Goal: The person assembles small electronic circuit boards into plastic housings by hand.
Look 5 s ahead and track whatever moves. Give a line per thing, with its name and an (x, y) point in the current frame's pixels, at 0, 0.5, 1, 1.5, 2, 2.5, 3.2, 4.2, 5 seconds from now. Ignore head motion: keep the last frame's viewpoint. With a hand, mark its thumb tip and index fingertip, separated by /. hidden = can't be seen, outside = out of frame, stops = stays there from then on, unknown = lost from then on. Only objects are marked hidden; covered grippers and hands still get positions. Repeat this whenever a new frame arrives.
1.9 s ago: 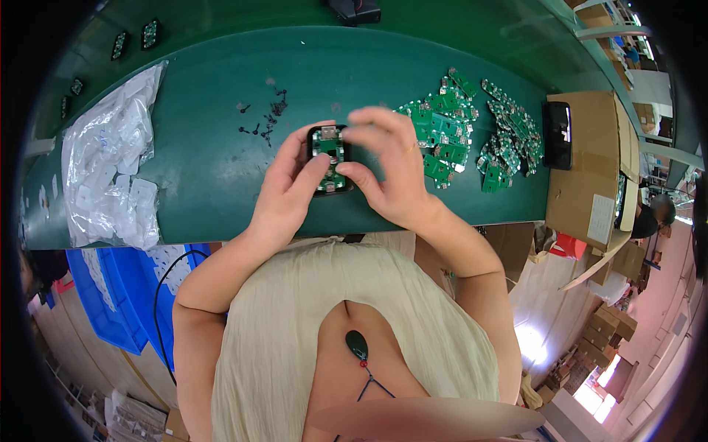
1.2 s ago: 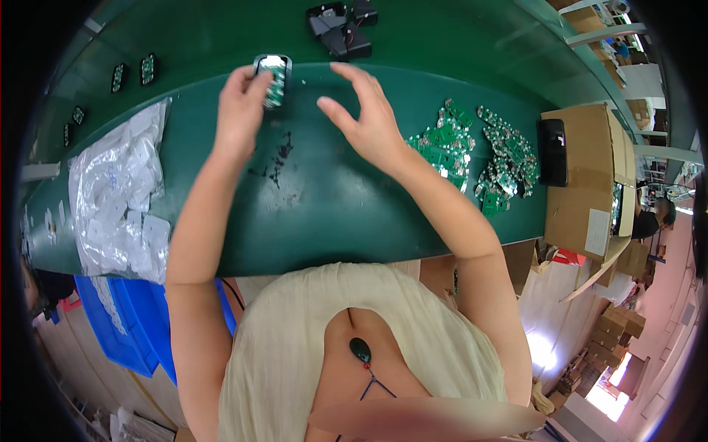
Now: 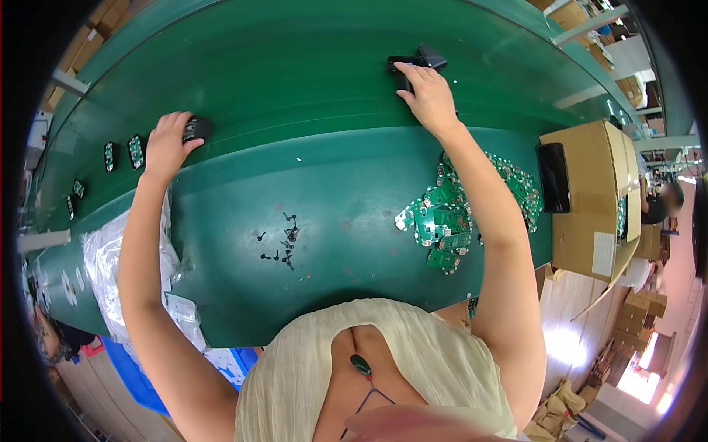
black housing with fitted circuit board: (196, 129) (170, 142) stops
black plastic housing: (405, 80) (365, 122) (312, 243) (347, 270) (335, 251) (334, 268) (330, 265) (336, 278) (339, 294)
green circuit board: hidden hidden hidden hidden hidden (429, 234) (374, 292) (352, 276) (352, 286)
left hand: (194, 135)/(196, 112) (298, 162)/(269, 108) (306, 235)/(314, 228) (349, 269)/(353, 255) (333, 255)/(338, 234) (336, 261)/(348, 250) (333, 260)/(335, 253) (348, 276)/(345, 253) (356, 285)/(355, 272)
right hand: (400, 89)/(400, 63) (372, 102)/(385, 93) (448, 163)/(454, 150) (363, 275)/(349, 249) (372, 256)/(376, 232) (429, 229)/(430, 219) (378, 297)/(369, 270) (360, 268)/(364, 260) (363, 274)/(365, 263)

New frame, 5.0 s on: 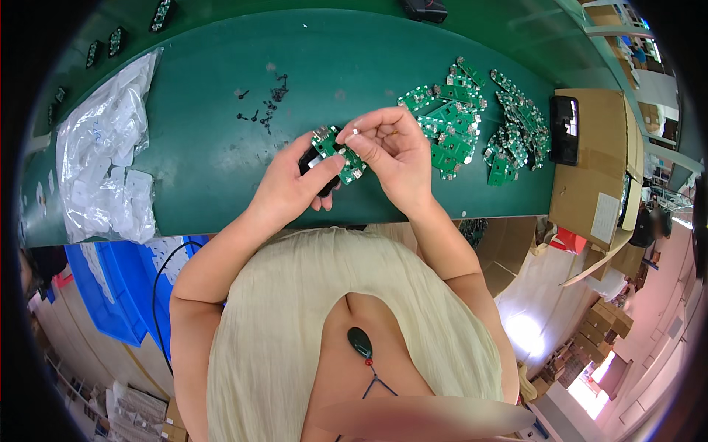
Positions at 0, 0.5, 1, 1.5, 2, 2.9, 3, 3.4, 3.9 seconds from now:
black plastic housing: (319, 168) (316, 176) (317, 187) (320, 181) (324, 182) (321, 181) stops
green circuit board: (337, 155) (333, 162) (336, 178) (337, 173) (335, 171) (335, 171) (335, 171) (333, 169) (329, 168)
left hand: (343, 155)/(343, 148) (340, 163)/(339, 161) (340, 184)/(338, 160) (340, 184)/(333, 152) (341, 185)/(331, 150) (336, 181)/(331, 147) stops
right hand: (355, 137)/(360, 124) (345, 150)/(344, 142) (362, 172)/(359, 165) (369, 182)/(364, 166) (364, 189)/(358, 171) (368, 183)/(359, 170) (367, 182)/(360, 169) (360, 188)/(358, 178) (356, 185)/(352, 171)

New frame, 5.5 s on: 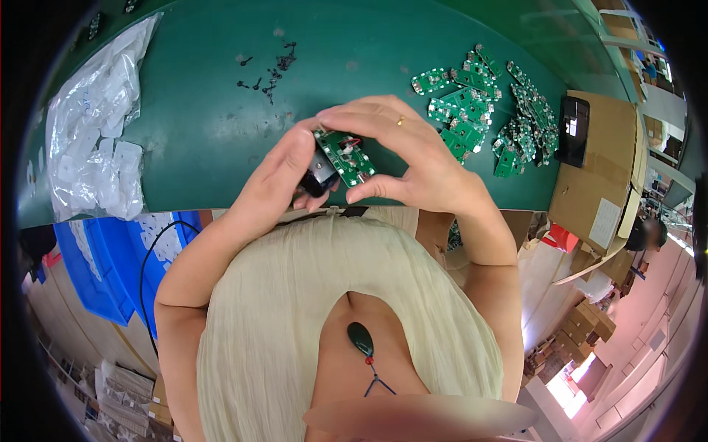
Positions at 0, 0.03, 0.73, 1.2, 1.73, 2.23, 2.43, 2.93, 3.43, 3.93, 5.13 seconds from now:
black plastic housing: (320, 170) (317, 167) (324, 157) (328, 148) (321, 118) (329, 114) (323, 113) (310, 46) outside outside outside
green circuit board: (345, 157) (346, 154) (347, 148) (331, 172) (330, 143) (328, 117) (322, 111) (311, 44) outside outside outside
black plastic housing: hidden hidden hidden hidden hidden hidden hidden hidden outside outside (403, 15)
left hand: (327, 135)/(340, 128) (324, 130)/(339, 124) (312, 124)/(331, 112) (322, 128)/(337, 110) (326, 121)/(329, 90) (312, 107)/(325, 82) (318, 111)/(321, 78) (308, 41)/(308, 11) outside outside (336, 35)/outside
right hand: (352, 200)/(328, 123) (351, 202)/(328, 122) (343, 171)/(333, 109) (332, 198)/(306, 146) (346, 151)/(346, 139) (341, 123)/(340, 116) (340, 120)/(346, 88) (321, 53)/(327, 10) outside outside (356, 61)/(398, 15)

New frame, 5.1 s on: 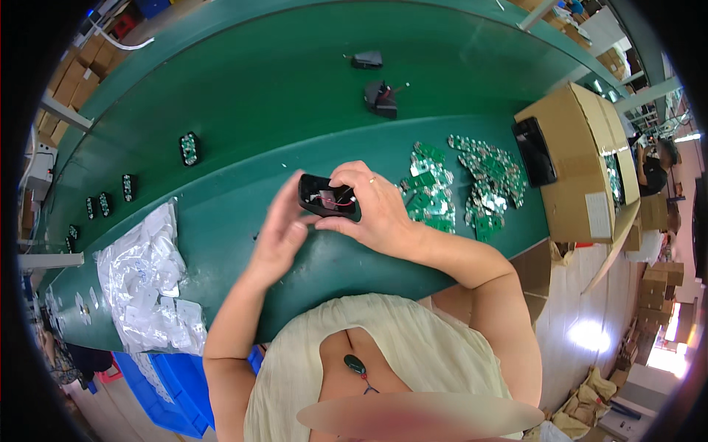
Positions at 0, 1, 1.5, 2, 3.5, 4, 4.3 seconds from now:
black plastic housing: (330, 198) (361, 278) (349, 267) (338, 270) (336, 281) (341, 291) (347, 291)
green circuit board: hidden hidden (428, 171) (341, 254) (345, 259) (352, 266) (348, 270)
left hand: (302, 221)/(297, 172) (349, 278)/(353, 252) (347, 265)/(347, 238) (340, 259)/(335, 243) (342, 263)/(338, 254) (355, 280)/(348, 259) (353, 276)/(353, 267)
right hand: (326, 222)/(335, 181) (378, 218)/(378, 205) (427, 175)/(424, 168) (362, 262)/(337, 254) (360, 254)/(360, 243) (364, 260)/(362, 250) (361, 264)/(361, 260)

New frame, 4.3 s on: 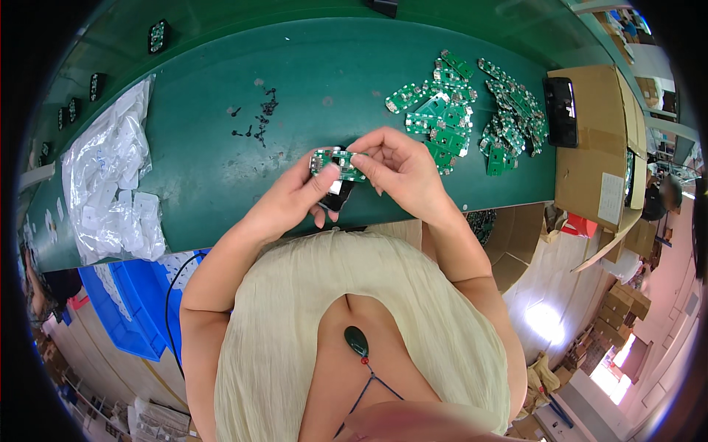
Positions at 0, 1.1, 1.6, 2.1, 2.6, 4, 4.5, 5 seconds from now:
black plastic housing: (335, 185) (325, 195) (323, 195) (313, 197) (313, 213) (309, 169) (307, 162) (306, 162)
green circuit board: (338, 165) (336, 179) (333, 181) (330, 188) (330, 203) (311, 177) (307, 169) (307, 169)
left hand: (343, 171)/(343, 165) (326, 153)/(344, 159) (327, 156)/(342, 160) (319, 159)/(337, 174) (318, 175)/(335, 187) (309, 167)/(311, 152) (306, 161)/(306, 143) (307, 162)/(305, 139)
right hand: (356, 159)/(356, 155) (340, 152)/(341, 145) (334, 156)/(337, 148) (337, 163)/(338, 154) (333, 185)/(333, 176) (337, 180)/(341, 173) (335, 173)/(340, 170) (330, 171)/(338, 168)

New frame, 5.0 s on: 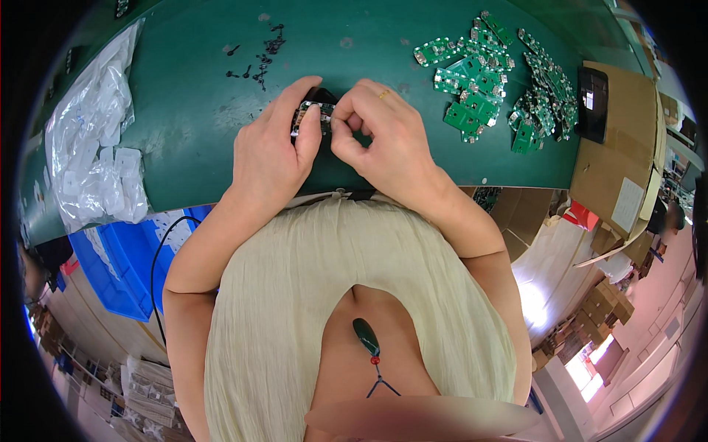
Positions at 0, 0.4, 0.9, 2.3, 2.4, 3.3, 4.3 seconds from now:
black plastic housing: (314, 109) (313, 108) (312, 106) (308, 112) (308, 113) (322, 148) (322, 158)
green circuit board: (314, 118) (313, 117) (310, 114) (305, 117) (304, 118) (338, 128) (332, 140)
left hand: (316, 109)/(315, 82) (315, 107)/(313, 78) (302, 108)/(316, 71) (311, 114)/(321, 81) (310, 113)/(319, 83) (312, 96)/(345, 102) (320, 110)/(339, 117)
right hand: (342, 122)/(353, 120) (339, 120)/(353, 119) (331, 114)/(338, 112) (319, 122)/(335, 118) (321, 124)/(337, 121) (348, 127)/(352, 112) (342, 132)/(340, 125)

